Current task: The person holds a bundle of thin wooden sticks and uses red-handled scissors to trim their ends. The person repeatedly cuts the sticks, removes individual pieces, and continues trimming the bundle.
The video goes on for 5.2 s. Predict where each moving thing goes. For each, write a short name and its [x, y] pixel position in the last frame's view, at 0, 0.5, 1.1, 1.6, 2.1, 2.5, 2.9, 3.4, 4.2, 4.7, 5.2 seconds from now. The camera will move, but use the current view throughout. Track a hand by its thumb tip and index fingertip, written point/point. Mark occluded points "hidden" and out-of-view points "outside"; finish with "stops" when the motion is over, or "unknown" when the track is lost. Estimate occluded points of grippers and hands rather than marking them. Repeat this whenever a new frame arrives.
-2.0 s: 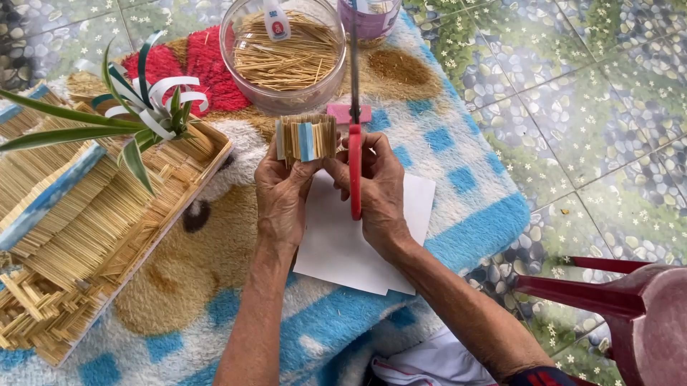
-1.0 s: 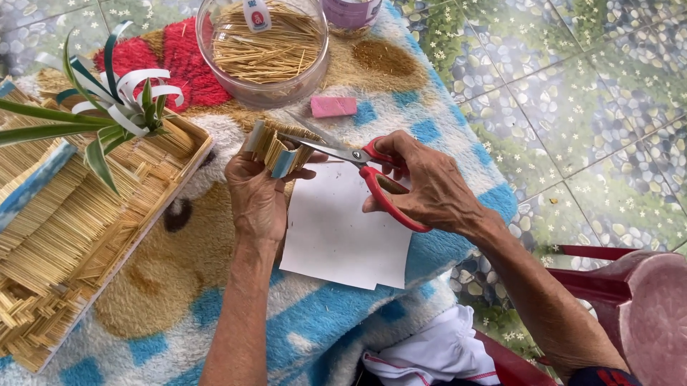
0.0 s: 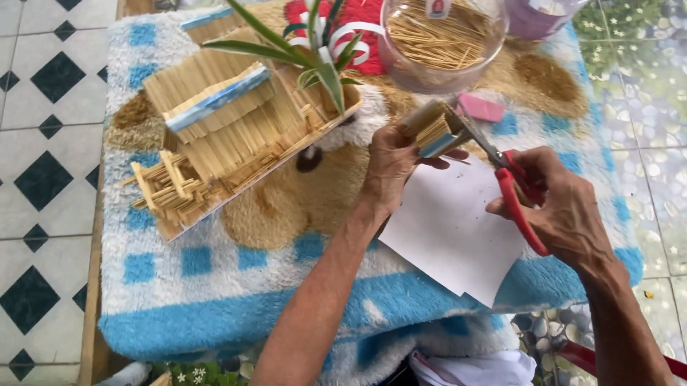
red-handled scissors: [501, 163] [498, 168] [498, 171] [494, 171] [494, 168] [493, 162] [491, 162] [487, 163] [489, 153] [512, 145] [520, 148]
bundle of thin wooden sticks with blue stripe: [436, 130] [429, 137] [427, 137] [425, 138] [422, 143] [428, 142] [429, 146] [432, 146] [437, 137] [445, 122] [444, 117]
left hand: [447, 138]/[453, 118] [445, 143]/[448, 125] [439, 141]/[441, 140] [437, 141]/[440, 140] [441, 145]/[445, 138] [442, 146]/[446, 139] [446, 149]/[450, 142] [447, 150]/[452, 145] [445, 139]/[441, 126] [442, 148]/[439, 100] [436, 131]/[438, 96]
right hand: [489, 207]/[514, 165] [483, 203]/[502, 168] [484, 200]/[499, 170] [483, 204]/[500, 173] [474, 199]/[497, 171] [472, 207]/[500, 168] [467, 197]/[492, 168] [469, 196]/[492, 172] [469, 192]/[492, 171] [494, 177]/[510, 169] [508, 177]/[523, 166]

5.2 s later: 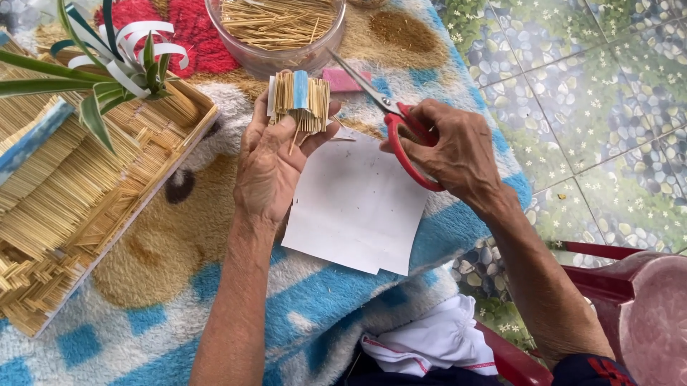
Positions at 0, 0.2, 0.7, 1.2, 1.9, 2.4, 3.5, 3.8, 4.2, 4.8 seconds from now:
red-handled scissors: [393, 109] [408, 110] [417, 114] [417, 114] [417, 114] [417, 114] [417, 114] [417, 114] [413, 113] [379, 153]
bundle of thin wooden sticks with blue stripe: [298, 100] [298, 101] [296, 107] [306, 105] [296, 102] [308, 111] [323, 133] [326, 143] [314, 138] [296, 131]
single thin wooden stick: [293, 140] [294, 144] [301, 151] [310, 173] [309, 184] stops
left hand: [292, 118]/[287, 78] [256, 104]/[292, 74] [276, 107]/[269, 73] [285, 113]/[286, 73] [271, 104]/[273, 68] [281, 110]/[297, 85] [327, 137]/[318, 117] [336, 141]/[324, 122] [328, 134]/[312, 124] [309, 124]/[290, 118]
right hand: [392, 142]/[403, 126] [416, 137]/[430, 120] [325, 169]/[329, 169] [311, 150]/[313, 156] [339, 162]/[337, 158] [390, 109]/[390, 102] [357, 119]/[357, 106] [336, 117]/[340, 115] [431, 156]/[442, 128] [375, 217]/[394, 164]

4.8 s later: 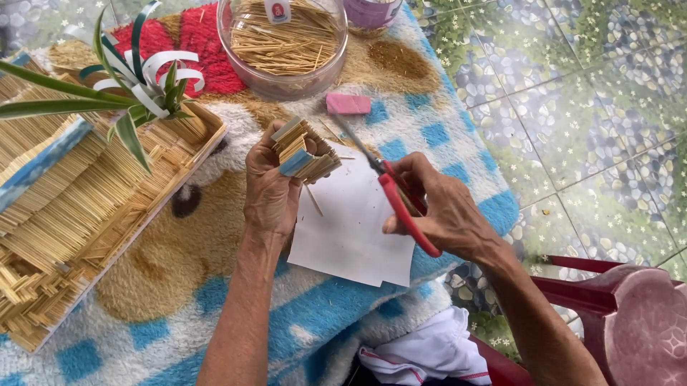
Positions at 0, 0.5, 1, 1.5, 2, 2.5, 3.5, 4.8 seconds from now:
red-handled scissors: [382, 172] [364, 170] [361, 172] [358, 166] [356, 160] [354, 163] [354, 162] [373, 151]
bundle of thin wooden sticks with blue stripe: [306, 151] [305, 151] [302, 152] [302, 152] [305, 155] [305, 157] [309, 158] [330, 151]
left hand: [319, 144]/[300, 139] [317, 147]/[300, 140] [316, 147]/[299, 143] [314, 147]/[297, 139] [320, 151]/[301, 142] [318, 148]/[303, 145] [325, 149]/[308, 144] [276, 141]/[327, 122]
right hand: [379, 232]/[395, 181] [360, 233]/[375, 169] [356, 208]/[370, 175] [356, 203]/[373, 170] [344, 220]/[367, 165] [346, 201]/[363, 169] [345, 200]/[362, 167] [370, 181]/[382, 151]

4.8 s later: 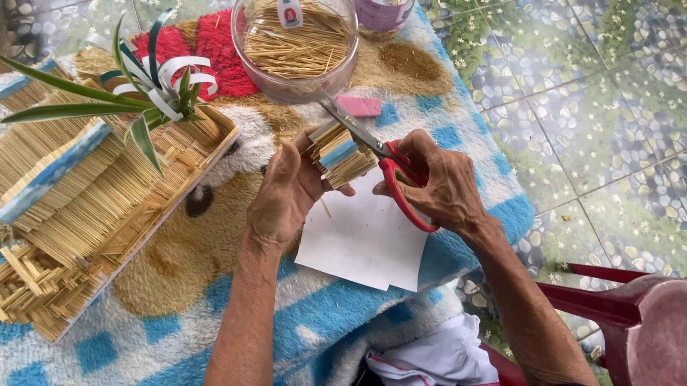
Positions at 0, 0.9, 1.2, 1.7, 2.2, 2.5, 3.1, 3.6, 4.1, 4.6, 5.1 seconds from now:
red-handled scissors: [384, 153] [379, 156] [381, 159] [382, 156] [429, 131] [442, 140] stops
bundle of thin wooden sticks with blue stripe: [341, 152] [340, 167] [342, 167] [346, 169] [337, 142] [335, 131] [337, 132] [333, 142] [331, 137] [339, 141] [344, 144]
left hand: [288, 143]/[339, 124] [323, 143]/[335, 138] [324, 145]/[333, 140] [331, 147]/[346, 143] [308, 132]/[326, 121] [306, 130]/[316, 104] [319, 136]/[334, 113] [320, 138]/[327, 116] [310, 132]/[319, 116] [321, 135]/[321, 113] [331, 141]/[325, 119]
right hand: [381, 183]/[394, 153] [374, 191]/[388, 156] [378, 189]/[392, 159] [380, 187]/[394, 163] [438, 139]/[449, 127] [336, 157]/[352, 96] [338, 142]/[343, 108] [330, 162]/[343, 116] [356, 139]/[350, 103] [353, 130]/[351, 115] [357, 126]/[355, 113]

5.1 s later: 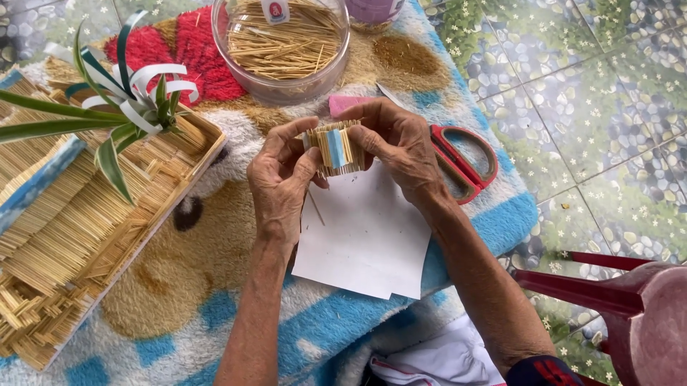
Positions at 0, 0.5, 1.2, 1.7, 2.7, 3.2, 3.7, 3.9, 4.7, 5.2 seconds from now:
bundle of thin wooden sticks with blue stripe: [334, 148] [337, 150] [346, 162] [352, 174] [337, 150] [340, 149] [343, 149] [342, 147] [347, 150] [351, 149]
left hand: [320, 146]/[313, 122] [308, 141]/[313, 123] [311, 142]/[319, 150] [333, 164]/[340, 138] [324, 158]/[316, 133] [327, 159]/[322, 137] [329, 159]/[326, 138] [329, 158]/[326, 137] [339, 165]/[344, 133] [324, 155]/[347, 135]
right hand: [347, 129]/[344, 114] [347, 125]/[346, 112] [359, 136]/[354, 124] [372, 120]/[361, 124] [391, 145]/[394, 149] [379, 154]/[381, 155] [378, 154]/[381, 158] [380, 153]/[382, 153] [370, 139]/[363, 135] [375, 130]/[366, 134]

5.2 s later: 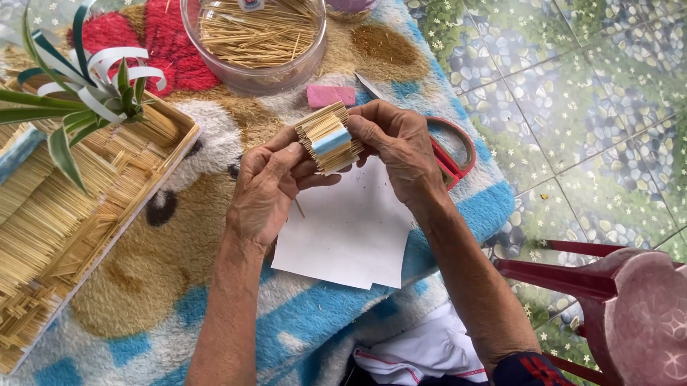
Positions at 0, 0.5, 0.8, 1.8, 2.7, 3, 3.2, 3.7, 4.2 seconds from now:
red-handled scissors: [432, 139] [432, 139] [432, 139] [407, 146] [375, 149] [482, 143] [484, 143] [360, 147] [354, 151]
bundle of thin wooden sticks with blue stripe: [328, 138] [319, 145] [307, 143] [280, 136] [303, 134] [425, 111] [430, 113] [297, 138] [286, 145]
left hand: [301, 144]/[325, 124] [308, 156]/[319, 125] [306, 148]/[315, 129] [283, 144]/[290, 126] [318, 134]/[320, 116] [428, 129]/[440, 111] [432, 127]/[450, 117] [308, 143]/[313, 128] [298, 153]/[302, 141]
right hand: [352, 118]/[344, 123] [338, 124]/[335, 123] [358, 117]/[357, 109] [390, 196]/[412, 149] [377, 180]/[383, 139] [472, 191]/[501, 140] [476, 190]/[504, 138] [357, 193]/[366, 147] [357, 185]/[361, 151]

